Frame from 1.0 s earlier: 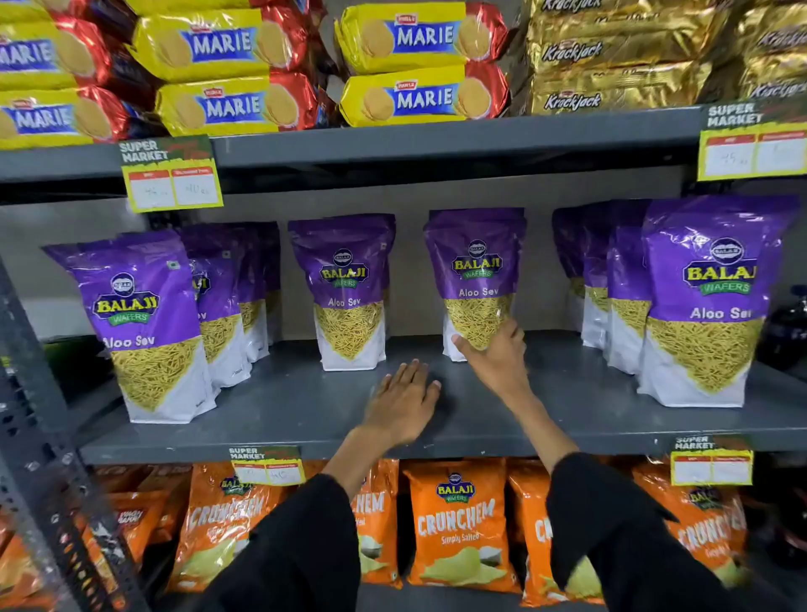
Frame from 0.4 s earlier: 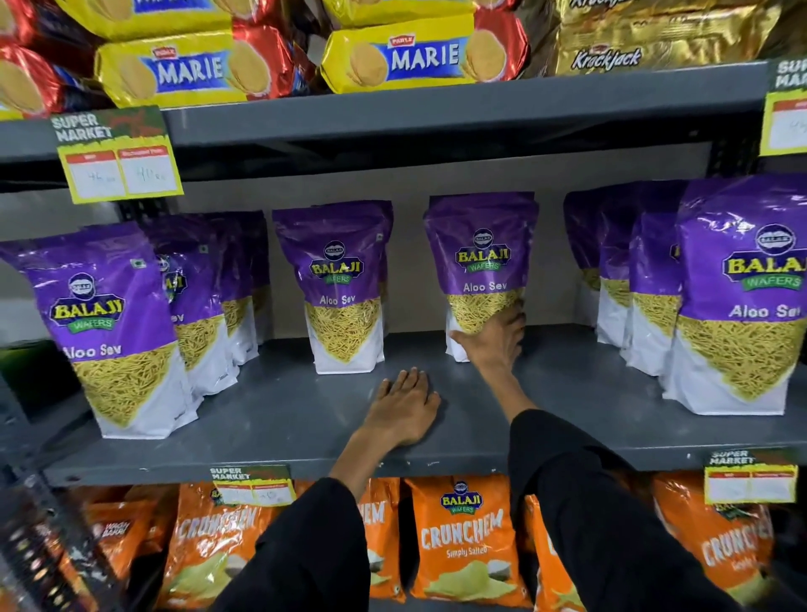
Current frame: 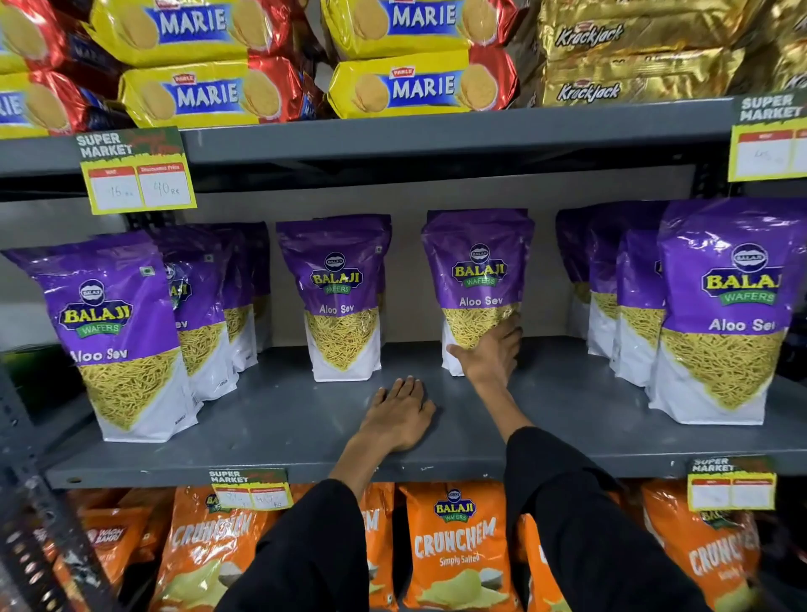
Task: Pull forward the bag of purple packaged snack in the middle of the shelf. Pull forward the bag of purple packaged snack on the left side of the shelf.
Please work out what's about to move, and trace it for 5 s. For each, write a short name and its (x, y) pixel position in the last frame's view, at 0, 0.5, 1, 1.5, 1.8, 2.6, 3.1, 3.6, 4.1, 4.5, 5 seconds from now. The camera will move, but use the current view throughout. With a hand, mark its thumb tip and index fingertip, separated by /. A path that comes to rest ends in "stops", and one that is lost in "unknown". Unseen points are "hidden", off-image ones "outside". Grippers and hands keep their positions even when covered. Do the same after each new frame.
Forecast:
purple Balaji Aloo Sev bag: (478, 295) (487, 310) (504, 325) (512, 332) (512, 334) (499, 317) stops
left hand: (429, 399)/(417, 376) (430, 401)/(417, 377) (430, 401)/(417, 383) (435, 405)/(422, 389) (433, 410)/(419, 385) (435, 410)/(419, 386) (433, 411)/(420, 390) (330, 401)/(331, 398) (279, 407)/(278, 391) stops
right hand: (445, 351)/(519, 320) (452, 373)/(537, 337) (464, 399)/(560, 360) (465, 410)/(574, 370) (469, 417)/(572, 368) (461, 389)/(550, 357) (458, 393)/(553, 361) (359, 384)/(386, 357) (293, 349)/(375, 320) (301, 357)/(374, 317) (290, 372)/(366, 331)

